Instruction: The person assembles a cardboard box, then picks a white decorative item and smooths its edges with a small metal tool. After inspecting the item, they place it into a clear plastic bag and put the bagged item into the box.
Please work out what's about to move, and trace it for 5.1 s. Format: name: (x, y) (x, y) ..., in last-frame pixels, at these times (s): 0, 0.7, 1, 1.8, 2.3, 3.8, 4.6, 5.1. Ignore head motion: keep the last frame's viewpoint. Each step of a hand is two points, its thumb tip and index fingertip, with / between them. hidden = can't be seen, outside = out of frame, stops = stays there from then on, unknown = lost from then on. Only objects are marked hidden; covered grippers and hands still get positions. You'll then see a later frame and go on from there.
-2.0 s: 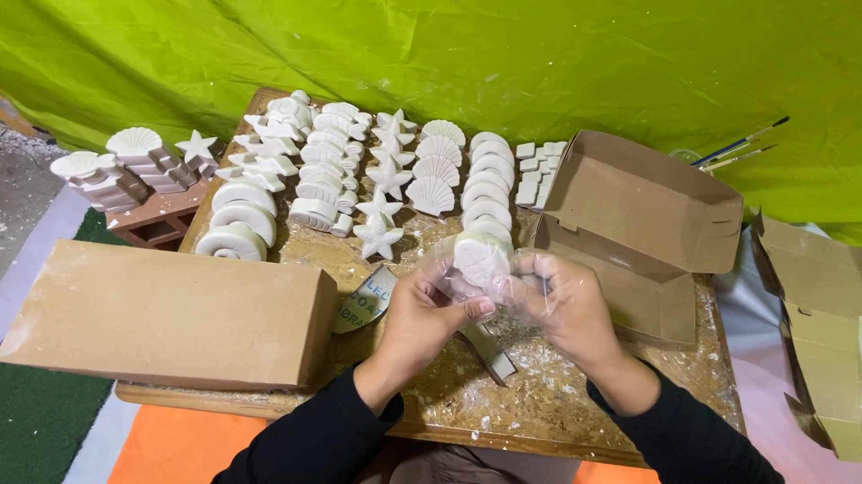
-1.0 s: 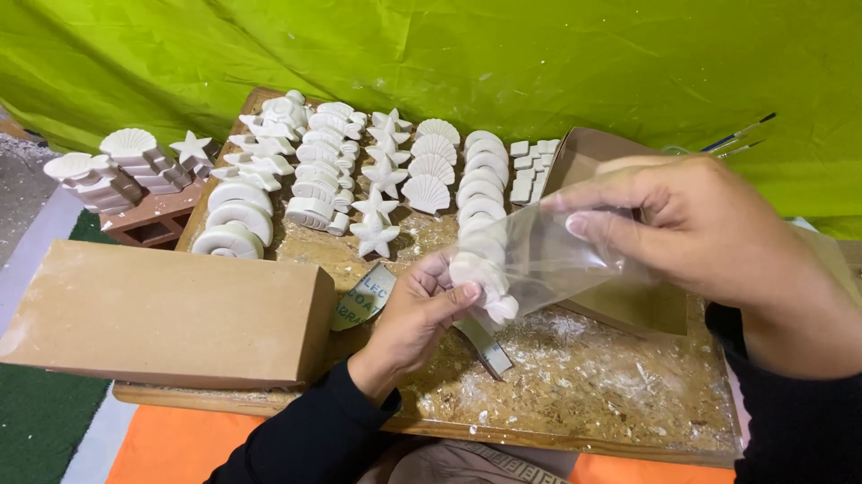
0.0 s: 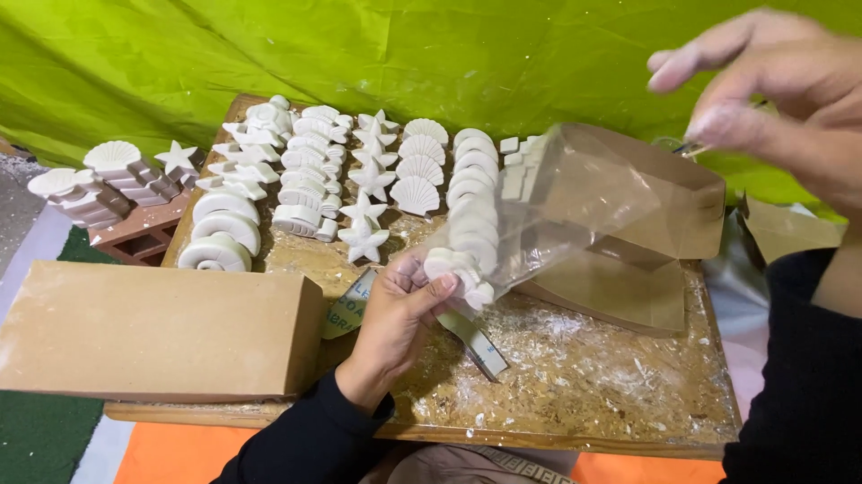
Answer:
white plaster fish figurine: (458, 276) (451, 283) (451, 291) stops
clear plastic bag: (539, 229) (493, 258) (475, 285) (459, 359) (453, 351) (450, 349) (450, 327) (447, 326)
small flat gray smoothing tool: (477, 343) (477, 343) (477, 343) (483, 348) (506, 337) hidden hidden hidden
left hand: (453, 282)/(454, 251) (445, 305)/(438, 280) (415, 291)/(429, 283) (429, 349)/(446, 326) (428, 356)/(439, 341) (438, 384)/(439, 337) (407, 359)/(416, 344) (414, 375)/(418, 357)
right hand: (703, 118)/(696, 132) (511, 249)/(521, 169) (517, 270)/(496, 239) (518, 352)/(501, 322) (480, 436)/(455, 367) (464, 415)/(447, 337) (481, 345)/(486, 340) (456, 383)/(474, 339)

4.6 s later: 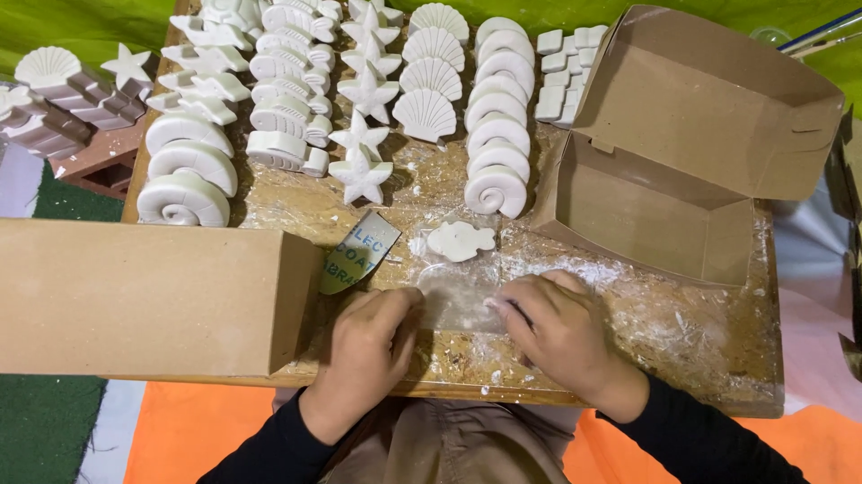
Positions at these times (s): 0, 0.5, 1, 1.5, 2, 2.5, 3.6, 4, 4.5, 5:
white plaster fish figurine: (459, 241) (459, 241) (459, 241) (462, 275) (464, 274) (468, 271) (525, 348) (566, 270) (594, 193) (576, 197)
clear plastic bag: (459, 282) (455, 280) (456, 272) (466, 277) (468, 276) (474, 276) (514, 340) (566, 266) (602, 196) (586, 202)
left hand: (409, 317)/(419, 302) (417, 336)/(421, 317) (430, 297)/(436, 294) (423, 264)/(418, 260) (447, 267)/(443, 241) (449, 292)/(438, 258) (507, 349)/(504, 363) (467, 305)/(525, 294) (579, 310)/(583, 232) (567, 308)/(573, 235)
right hand: (495, 304)/(501, 298) (465, 345)/(487, 296) (490, 315)/(477, 304) (499, 263)/(494, 257) (490, 260)/(485, 226) (494, 269)/(484, 246) (522, 343)/(477, 307) (584, 282)/(561, 243) (598, 199)/(605, 195) (575, 205)/(588, 196)

